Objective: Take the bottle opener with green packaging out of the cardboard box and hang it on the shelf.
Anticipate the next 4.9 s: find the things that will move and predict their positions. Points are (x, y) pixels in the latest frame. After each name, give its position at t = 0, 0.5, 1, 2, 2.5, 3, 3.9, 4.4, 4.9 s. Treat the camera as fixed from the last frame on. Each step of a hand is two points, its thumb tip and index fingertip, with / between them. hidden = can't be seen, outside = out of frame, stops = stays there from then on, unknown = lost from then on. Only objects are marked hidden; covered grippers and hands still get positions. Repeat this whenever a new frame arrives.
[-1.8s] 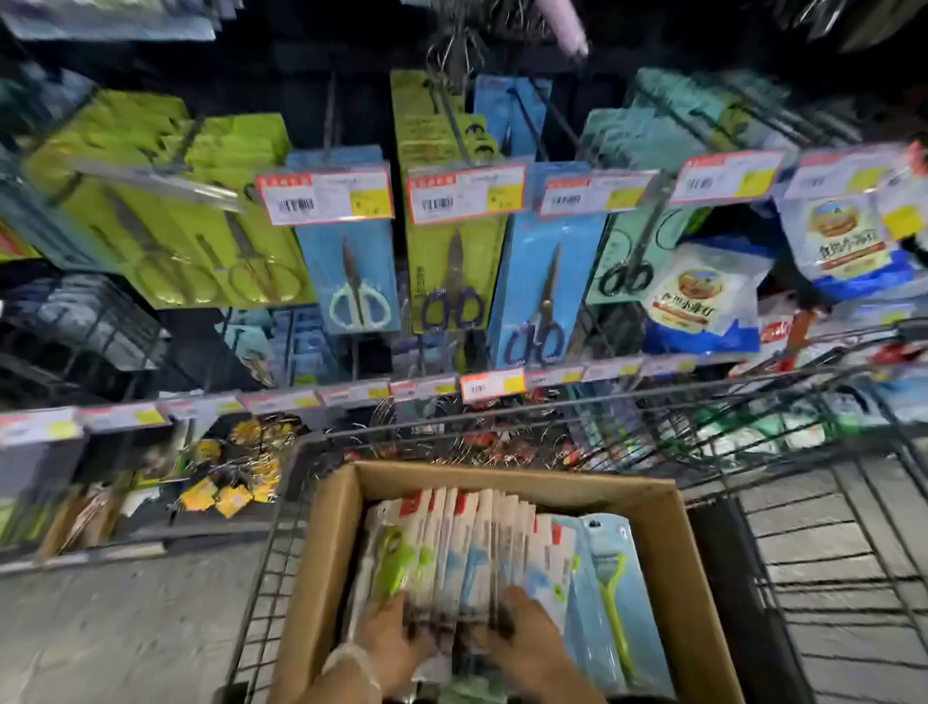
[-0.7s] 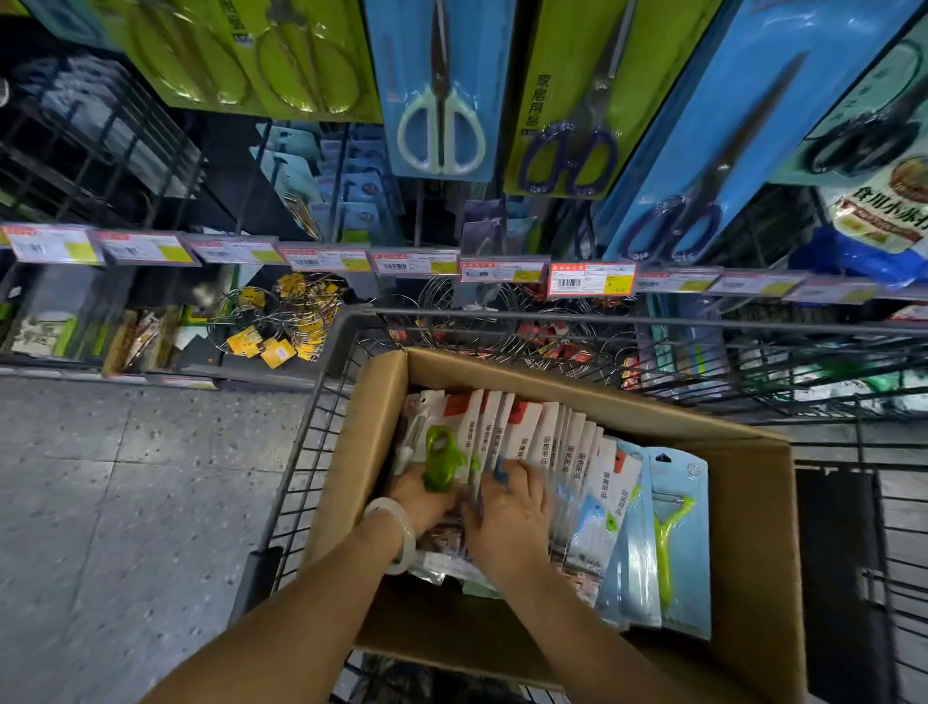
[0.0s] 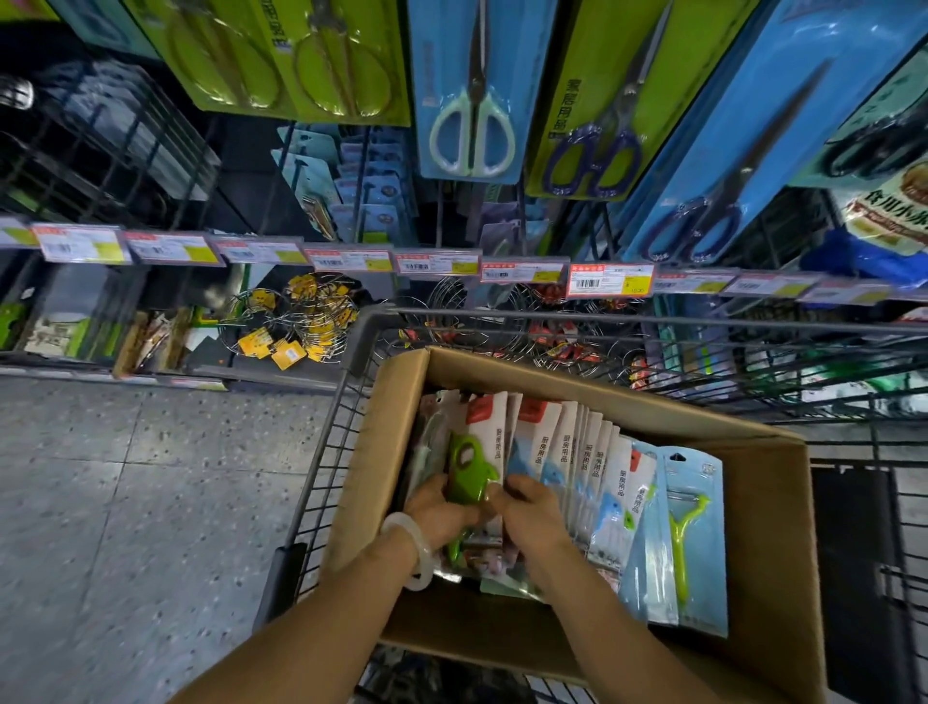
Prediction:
green dolphin bottle opener pack: (473, 483) (494, 495) (460, 526) outside hidden hidden hidden hidden hidden
green dolphin bottle opener pack: hidden hidden (568, 517) outside hidden hidden hidden hidden hidden
left hand: (500, 510)/(479, 484) (516, 543)/(489, 499) (471, 558)/(455, 511) outside unknown
right hand: (491, 486)/(484, 487) (530, 490)/(517, 485) (584, 561)/(566, 525) outside unknown

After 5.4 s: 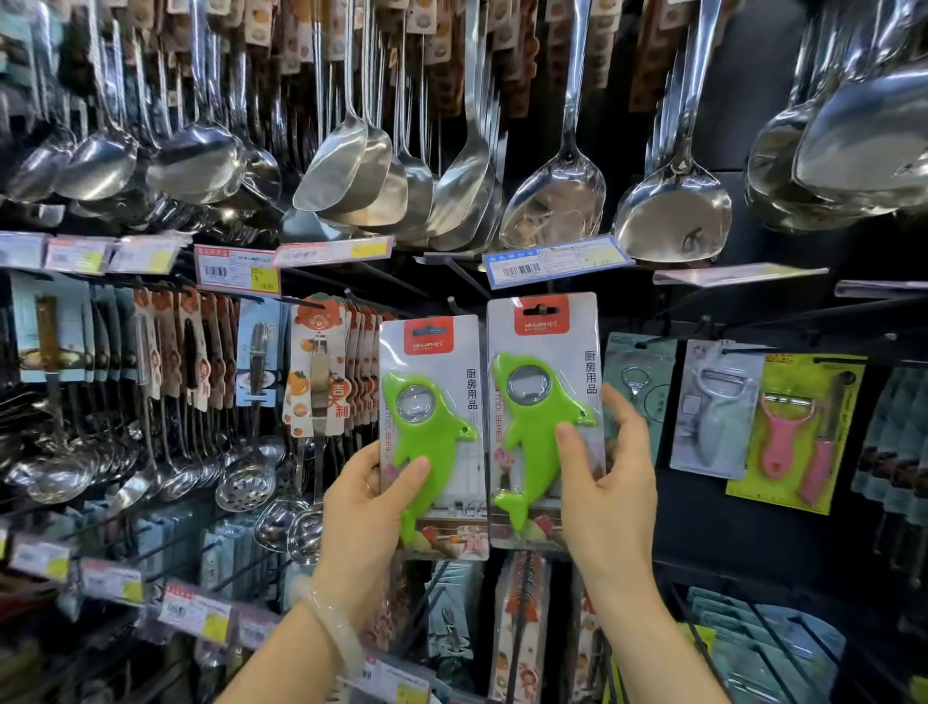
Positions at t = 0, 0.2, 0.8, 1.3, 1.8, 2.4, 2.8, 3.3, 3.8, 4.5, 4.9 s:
green dolphin bottle opener pack: (432, 437) (428, 437) (438, 444) (486, 447) (527, 415) (532, 422) (543, 416) (535, 417) (535, 425) (539, 393) (539, 393)
green dolphin bottle opener pack: (545, 421) (543, 419) (546, 411) (553, 399) hidden hidden hidden hidden hidden hidden hidden
left hand: (425, 463)/(420, 436) (424, 464)/(418, 441) (433, 471)/(425, 446) (469, 483)/(470, 455) (511, 435)/(481, 381) (519, 438)/(482, 376) (528, 430)/(497, 372) (518, 424)/(488, 374) (518, 427)/(494, 380) (537, 507)/(514, 441) outside/(795, 679)
right hand: (569, 425)/(596, 384) (566, 421)/(593, 382) (560, 422)/(580, 378) (491, 471)/(532, 404) (544, 436)/(581, 369) (548, 436)/(588, 371) (557, 422)/(601, 363) (551, 426)/(592, 371) (546, 415)/(584, 367) (567, 521)/(589, 459) outside/(869, 701)

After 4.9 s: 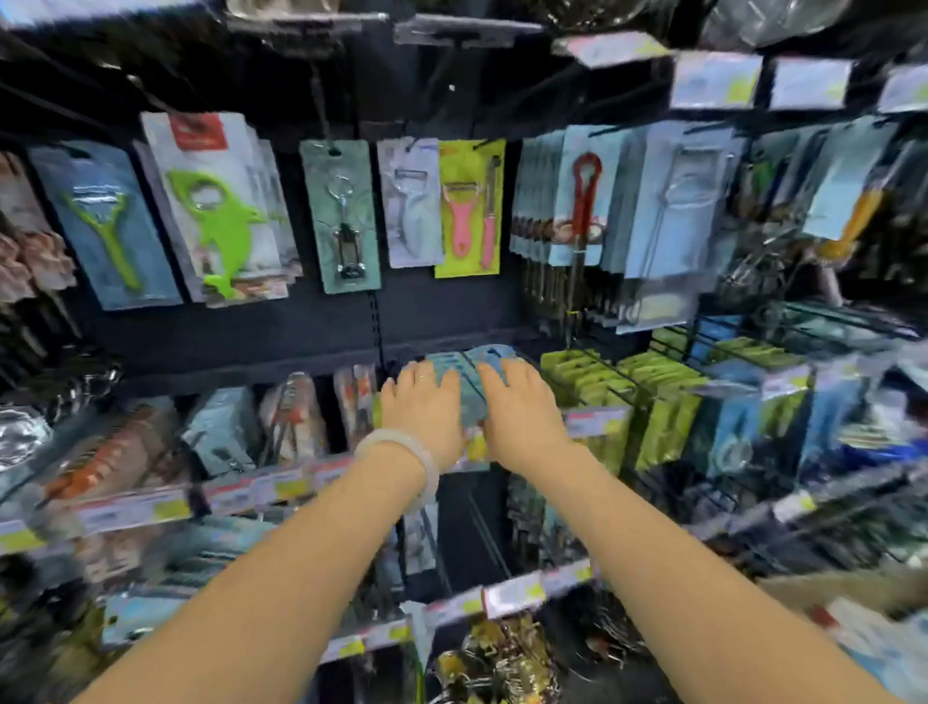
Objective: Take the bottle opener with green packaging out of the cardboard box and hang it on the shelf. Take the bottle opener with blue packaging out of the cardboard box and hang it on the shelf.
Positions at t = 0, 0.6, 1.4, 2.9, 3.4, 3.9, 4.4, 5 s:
blue dolphin bottle opener pack: hidden hidden (863, 671) (786, 616) (770, 607) (802, 602) (716, 637) outside
blue dolphin bottle opener pack: hidden hidden hidden (894, 674) (888, 689) (911, 612) (773, 600) (506, 659)
left hand: (462, 421)/(447, 364) (826, 662)/(815, 589) (834, 659)/(831, 623) (817, 633)/(796, 626) (795, 629)/(769, 618) (834, 620)/(793, 606) (746, 666)/(715, 642) outside
right hand: (484, 417)/(483, 358) (865, 678)/(857, 600) (893, 698)/(901, 682) (870, 697)/(861, 658) (923, 702)/(905, 698) outside/(923, 612) (792, 601)/(786, 605) (524, 691)/(517, 640)

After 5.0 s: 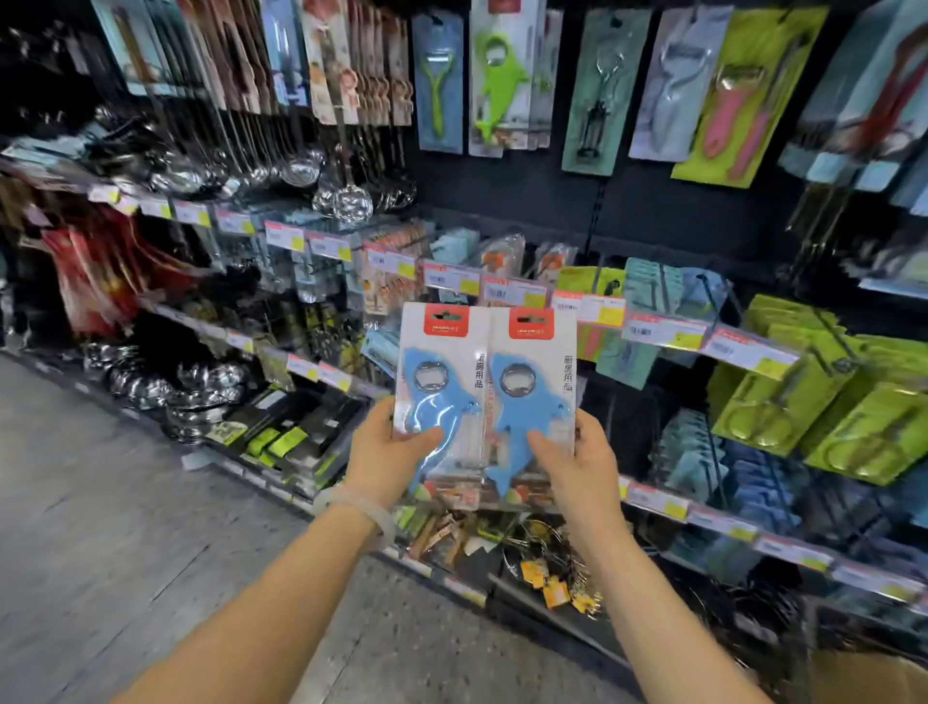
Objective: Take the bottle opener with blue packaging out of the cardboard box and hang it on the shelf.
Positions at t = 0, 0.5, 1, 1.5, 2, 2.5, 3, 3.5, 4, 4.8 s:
blue dolphin bottle opener pack: (441, 405) (414, 200) (405, 85) (394, 59) (391, 54) (393, 54) (410, 82) (421, 97) (442, 63) (460, 57)
blue dolphin bottle opener pack: (529, 408) (496, 199) (479, 72) (464, 44) (460, 51) (473, 64) (503, 73) (516, 81) hidden hidden
left hand: (441, 429)/(432, 405) (416, 226)/(408, 200) (410, 122)/(401, 93) (400, 93)/(393, 63) (392, 88)/(396, 64) (394, 89)/(396, 62) (414, 115)/(407, 85) (424, 128)/(418, 100) (446, 106)/(442, 69) (460, 79)/(448, 21)
right hand: (530, 431)/(543, 405) (494, 222)/(508, 194) (480, 98)/(494, 64) (467, 65)/(503, 4) (458, 75)/(498, 12) (472, 78)/(512, 28) (498, 93)/(536, 60) (514, 112)/(539, 106) (451, 97)/(475, 29) (467, 64)/(506, 7)

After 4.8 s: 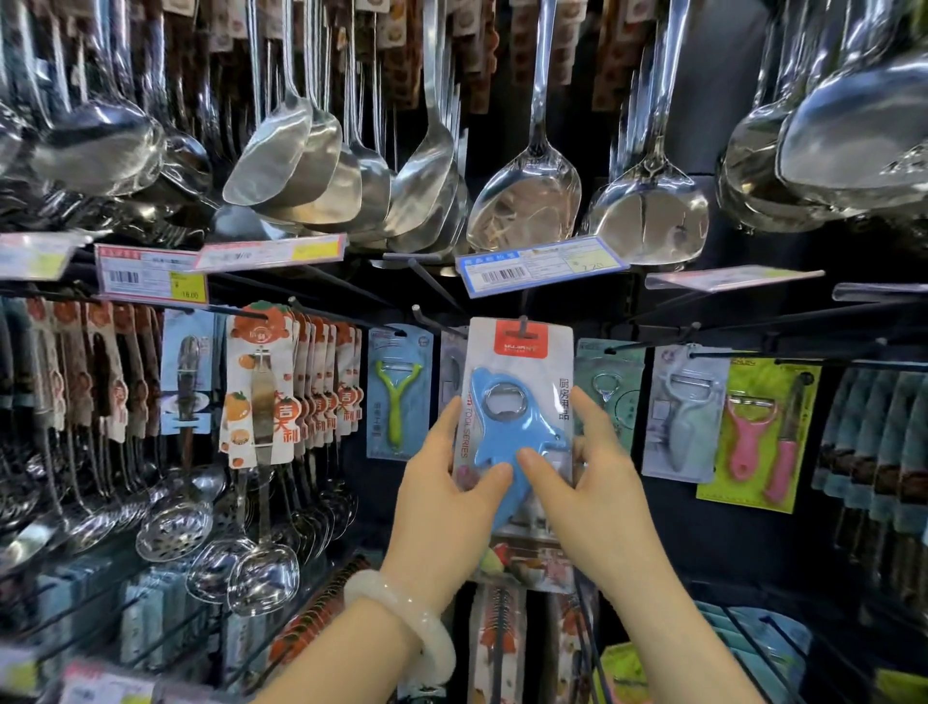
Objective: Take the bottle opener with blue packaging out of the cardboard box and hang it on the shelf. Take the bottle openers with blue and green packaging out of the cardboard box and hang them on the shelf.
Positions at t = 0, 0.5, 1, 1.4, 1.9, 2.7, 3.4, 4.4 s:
blue dolphin bottle opener pack: (516, 446) (517, 414) (515, 405) stops
left hand: (508, 467)/(484, 389) (507, 490)/(495, 415) (576, 624)/(576, 541) outside unknown
right hand: (519, 447)/(562, 374) (521, 444)/(556, 379) (618, 643)/(617, 555) outside unknown

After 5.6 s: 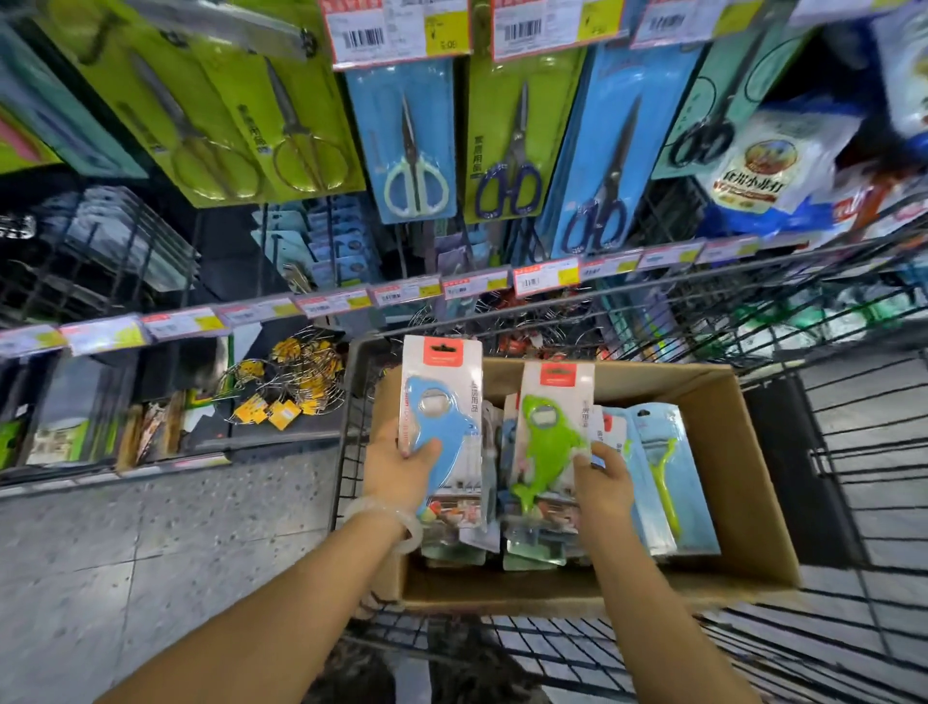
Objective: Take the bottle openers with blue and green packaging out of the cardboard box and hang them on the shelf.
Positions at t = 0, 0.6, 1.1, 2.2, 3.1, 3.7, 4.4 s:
blue dolphin bottle opener pack: (441, 431) (175, 447) outside outside hidden hidden hidden
green dolphin bottle opener pack: (551, 443) (246, 439) outside outside hidden hidden hidden
left hand: (435, 440)/(428, 420) (115, 490)/(87, 487) outside unknown
right hand: (581, 456)/(580, 444) (284, 453)/(275, 409) outside unknown

